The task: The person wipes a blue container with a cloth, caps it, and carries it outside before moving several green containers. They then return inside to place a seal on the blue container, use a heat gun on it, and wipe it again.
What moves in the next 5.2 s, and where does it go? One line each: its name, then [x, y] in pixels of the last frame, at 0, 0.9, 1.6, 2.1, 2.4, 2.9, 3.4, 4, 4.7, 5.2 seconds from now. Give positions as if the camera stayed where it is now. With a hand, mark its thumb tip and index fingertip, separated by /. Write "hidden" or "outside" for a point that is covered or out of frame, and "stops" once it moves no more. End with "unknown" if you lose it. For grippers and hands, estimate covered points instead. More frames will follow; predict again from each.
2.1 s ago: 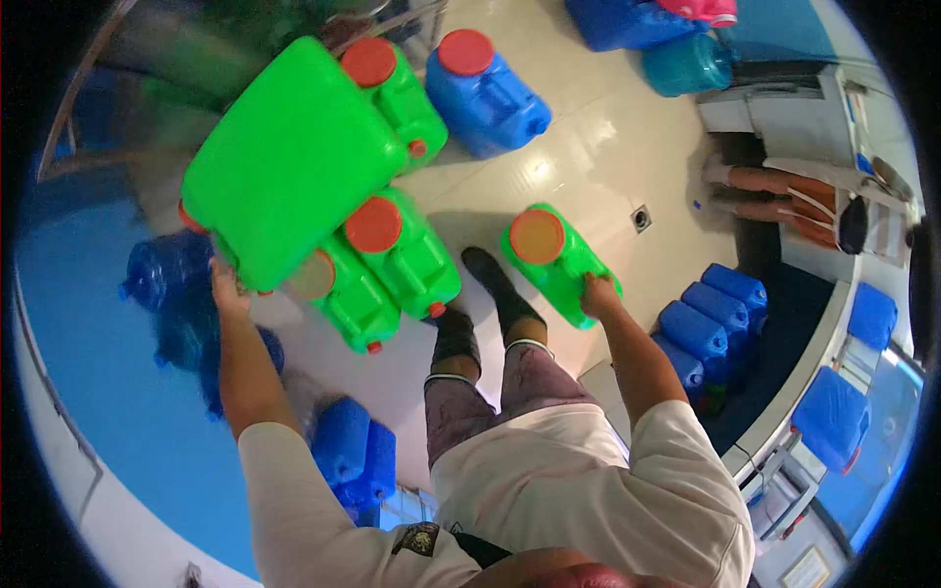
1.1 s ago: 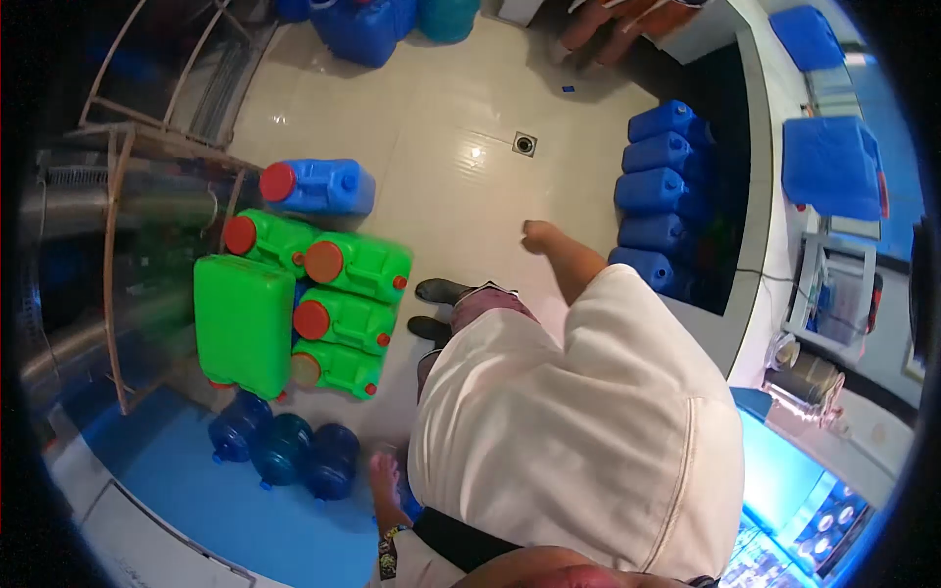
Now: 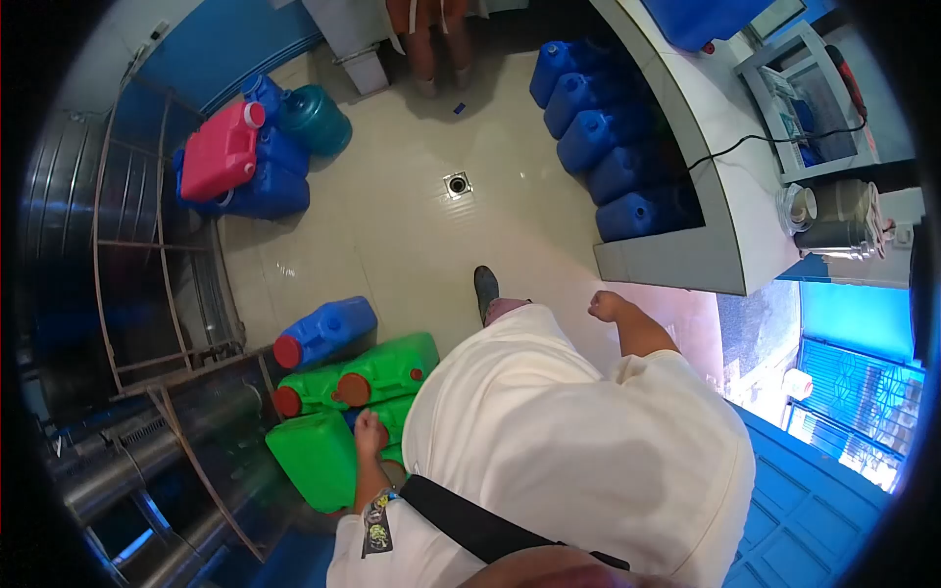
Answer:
blue jerrycan with red tap: [703, 21] [703, 21] [703, 21] [703, 21] [703, 21] outside outside outside outside outside
round red lid: outside outside outside outside outside outside [779, 13] [768, 58] [769, 85] [773, 80]
left hand: [374, 411]/[369, 408] [333, 236]/[331, 233] [372, 186]/[371, 186] [581, 6]/[579, 6] outside unknown
right hand: [589, 313]/[594, 304] [564, 322]/[571, 326] [531, 344]/[538, 347] [625, 241]/[626, 240] [725, 148]/[722, 142] [744, 102]/[740, 98] [778, 62]/[772, 65] [789, 65]/[780, 70] [755, 84]/[787, 100] [780, 89]/[777, 94]

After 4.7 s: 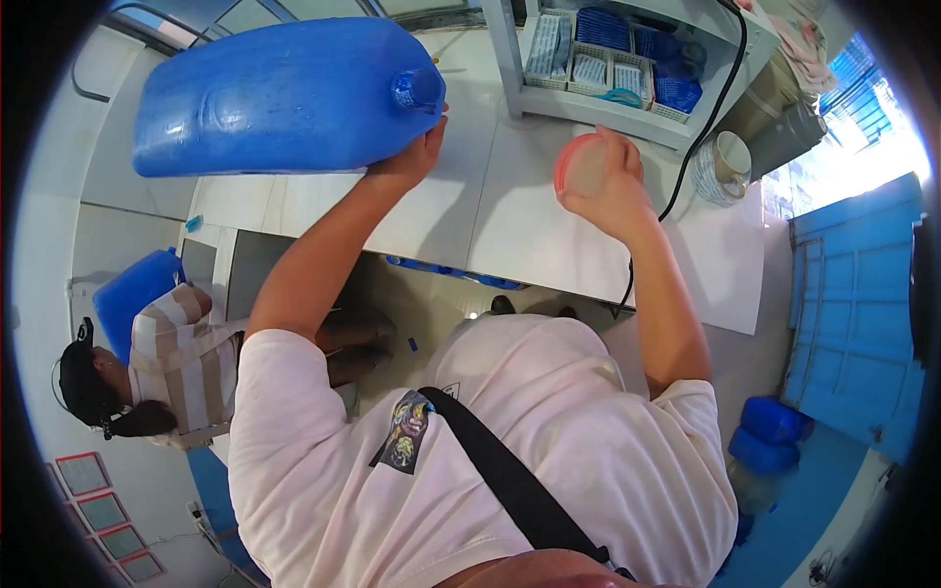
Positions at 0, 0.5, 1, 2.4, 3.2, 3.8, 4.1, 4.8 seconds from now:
blue jerrycan with red tap: [287, 100] [282, 88] [307, 98] stops
round red lid: [582, 169] [581, 166] [463, 121] [498, 168] stops
small plastic shrink seal: hidden hidden hidden hidden [503, 140] [531, 149] [518, 144] [391, 178]
left hand: [445, 117]/[443, 108] [264, 25]/[267, 25] [190, 67]/[208, 60] [396, 150]/[409, 152] [491, 134]/[516, 141] [516, 151]/[523, 140] [499, 150]/[505, 136] [392, 179]/[386, 186]
right hand: [570, 195]/[610, 127] [600, 163]/[594, 138] [466, 123]/[472, 110] [556, 103]/[560, 86] [519, 135]/[516, 122] [554, 152]/[556, 153] [534, 148]/[524, 155] outside

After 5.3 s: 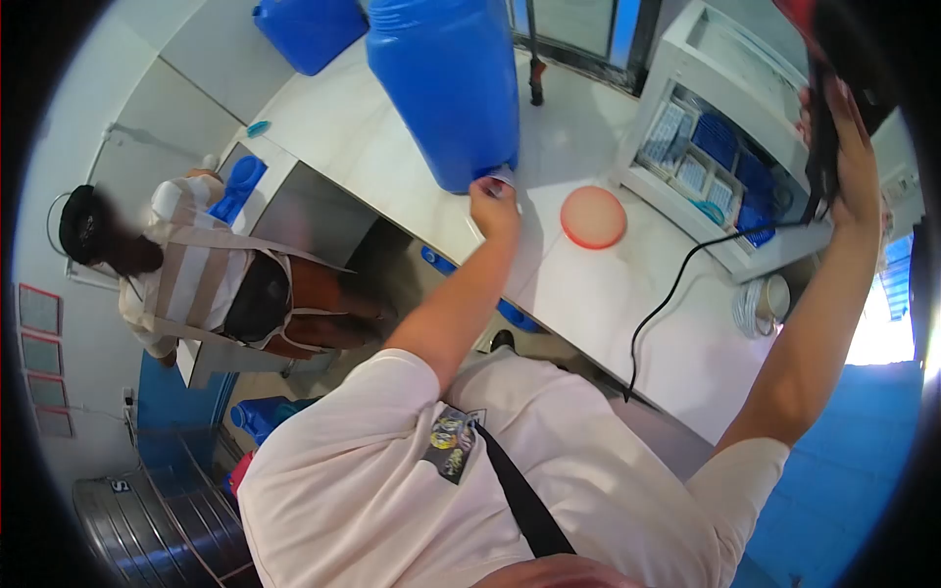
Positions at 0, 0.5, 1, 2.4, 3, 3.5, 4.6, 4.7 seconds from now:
blue jerrycan with red tap: [445, 88] [445, 88] [445, 88] [445, 88] [451, 78] [445, 74] [477, 86] [477, 86]
red and black heat gun: [831, 66] [625, 203] [593, 200] [770, 48] [804, 109] stops
left hand: [507, 185]/[483, 181] [514, 189]/[493, 173] [511, 194]/[488, 175] [546, 226]/[553, 190] [366, 11]/[395, 6] [349, 33]/[380, 26] [678, 442]/[672, 434] [719, 489]/[722, 476]
right hand: [828, 89]/[809, 80] [627, 253]/[628, 243] [596, 246]/[594, 234] [774, 72]/[789, 71] [554, 72]/[550, 61] [542, 91]/[550, 71] [591, 561]/[587, 560] [624, 548]/[620, 547]

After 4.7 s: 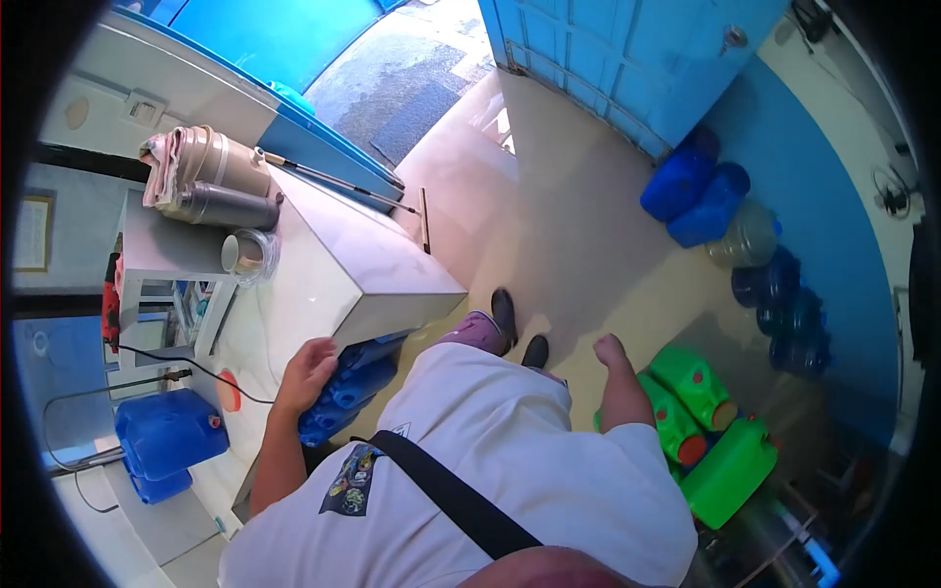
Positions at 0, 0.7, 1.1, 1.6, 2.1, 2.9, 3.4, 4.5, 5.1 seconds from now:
left hand: [326, 357]/[325, 345] [430, 52]/[428, 52] outside [345, 42]/[342, 48] outside outside outside outside outside
right hand: [594, 343]/[595, 345] [644, 199]/[648, 206] [541, 72]/[546, 77] outside outside outside outside outside outside

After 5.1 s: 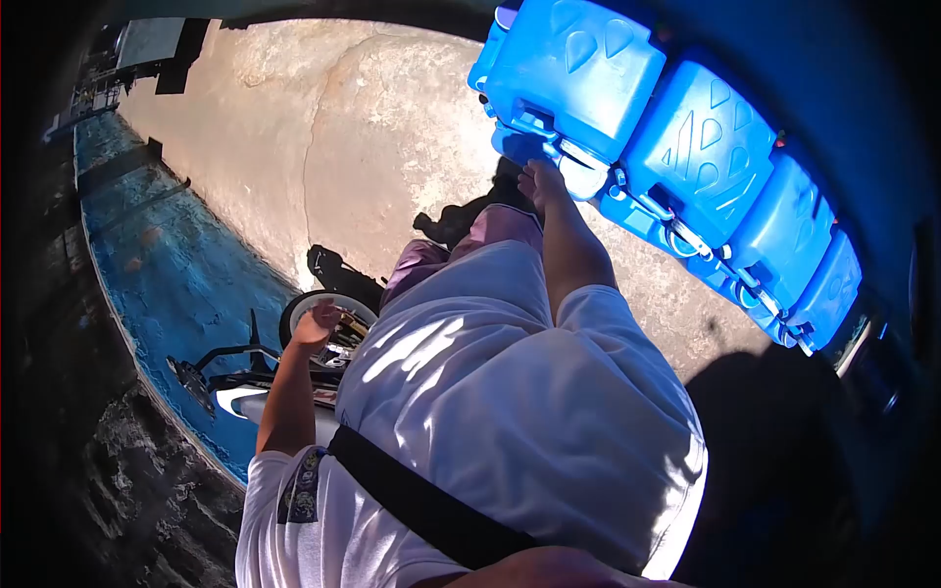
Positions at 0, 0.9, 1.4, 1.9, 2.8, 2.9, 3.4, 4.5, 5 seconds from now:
blue jerrycan with white-rimmed lid: [570, 73] [570, 43] [340, 104] [326, 137] [465, 27] stops
blue jerrycan with white-rimmed lid: [698, 151] [698, 151] [698, 151] [698, 151] [650, 235] [604, 230] [405, 108] [471, 119] [494, 152]
left hand: [337, 315]/[332, 301] [265, 205]/[269, 194] [263, 168]/[271, 142] [311, 150]/[313, 138] [447, 44]/[447, 25] [447, 44]/[447, 24] [369, 103]/[369, 103] [421, 118]/[429, 101] [300, 159]/[293, 142]
right hand: [531, 163]/[529, 163] [580, 19]/[571, 13] [291, 111]/[315, 119] [443, 144]/[457, 136] [619, 340]/[627, 330] [596, 338]/[607, 335] [363, 151]/[390, 145] [504, 281]/[510, 279] [646, 224]/[642, 232]

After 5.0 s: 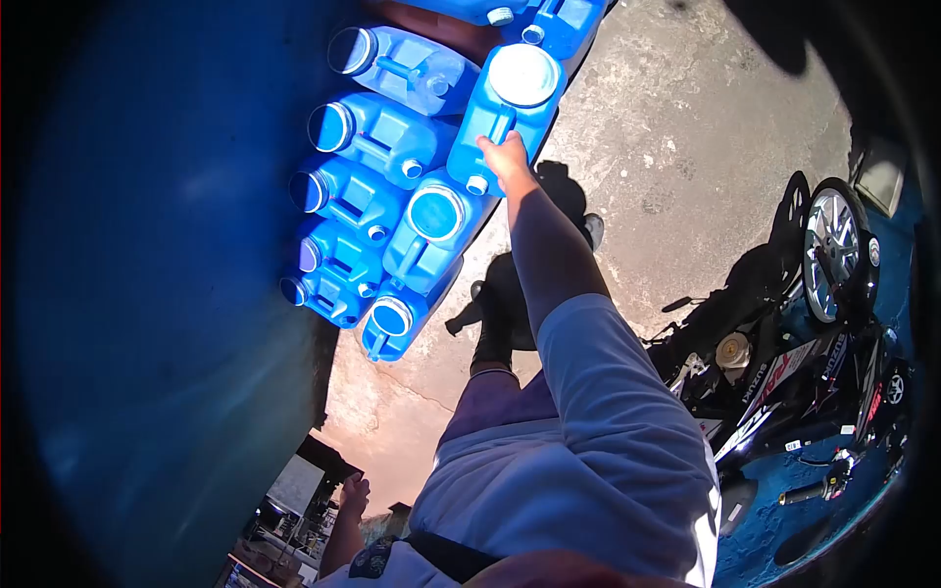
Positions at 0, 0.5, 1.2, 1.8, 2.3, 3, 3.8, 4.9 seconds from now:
blue jerrycan with white-rimmed lid: [506, 118] [786, 163] [868, 156] hidden hidden hidden hidden hidden
left hand: [364, 476]/[357, 471] [451, 184]/[437, 171] unknown
right hand: [488, 139]/[509, 137] [838, 206]/[834, 212] [878, 113]/[875, 123] unknown

